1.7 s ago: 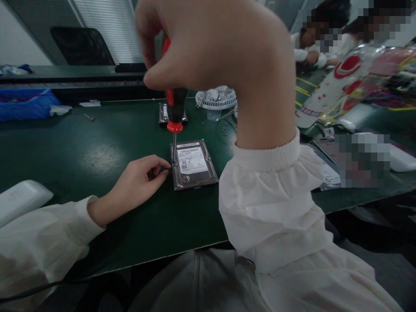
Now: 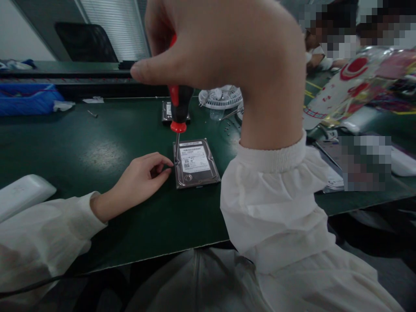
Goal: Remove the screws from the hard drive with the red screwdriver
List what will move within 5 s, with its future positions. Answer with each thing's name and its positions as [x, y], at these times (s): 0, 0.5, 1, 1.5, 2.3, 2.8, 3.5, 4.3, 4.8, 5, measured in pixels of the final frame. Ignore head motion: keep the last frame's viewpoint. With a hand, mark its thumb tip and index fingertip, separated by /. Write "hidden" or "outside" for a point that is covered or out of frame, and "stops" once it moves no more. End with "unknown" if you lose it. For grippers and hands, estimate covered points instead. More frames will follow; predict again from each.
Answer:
right hand: [154, 57]/[166, 63] [170, 68]/[159, 59] [161, 68]/[152, 55] [171, 38]/[152, 40] [176, 58]/[141, 37] [171, 68]/[140, 46] [131, 71]/[159, 68] [138, 70]/[162, 63] [166, 64]/[164, 68] [180, 69]/[155, 52]

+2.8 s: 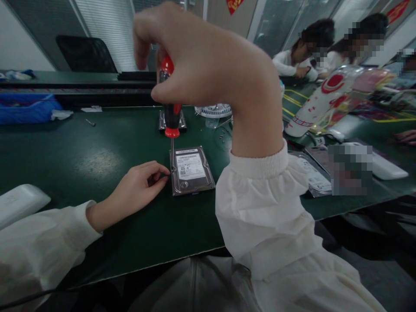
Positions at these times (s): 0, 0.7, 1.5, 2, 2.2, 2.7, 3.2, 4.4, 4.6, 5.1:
right hand: [168, 85]/[139, 66] [131, 89]/[156, 85] [137, 88]/[160, 80] [163, 81]/[161, 84] [176, 86]/[153, 70] [155, 87]/[157, 82] [166, 76]/[152, 73] [165, 81]/[159, 82] [166, 86]/[152, 90] [164, 78]/[153, 77]

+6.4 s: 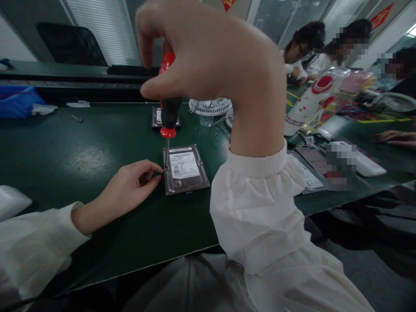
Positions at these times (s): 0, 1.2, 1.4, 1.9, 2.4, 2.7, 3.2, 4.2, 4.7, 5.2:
red and black screwdriver: [170, 113] [161, 110] [166, 114] [165, 112] [165, 110] [167, 115] [167, 111] [168, 115] stops
right hand: [150, 87]/[151, 71] [155, 85]/[135, 61] [124, 85]/[145, 66] [157, 85]/[152, 79] [165, 92]/[152, 81] [152, 87]/[152, 80] [160, 88]/[148, 81] [147, 86]/[151, 81] [144, 81]/[157, 79] [158, 85]/[158, 82]

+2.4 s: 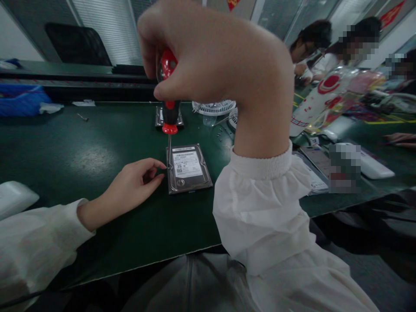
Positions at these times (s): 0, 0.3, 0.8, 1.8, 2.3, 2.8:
right hand: [171, 91]/[159, 80] [158, 86]/[159, 79] [166, 87]/[154, 80] [154, 86]/[157, 81] [151, 80]/[163, 79] [164, 85]/[164, 81]

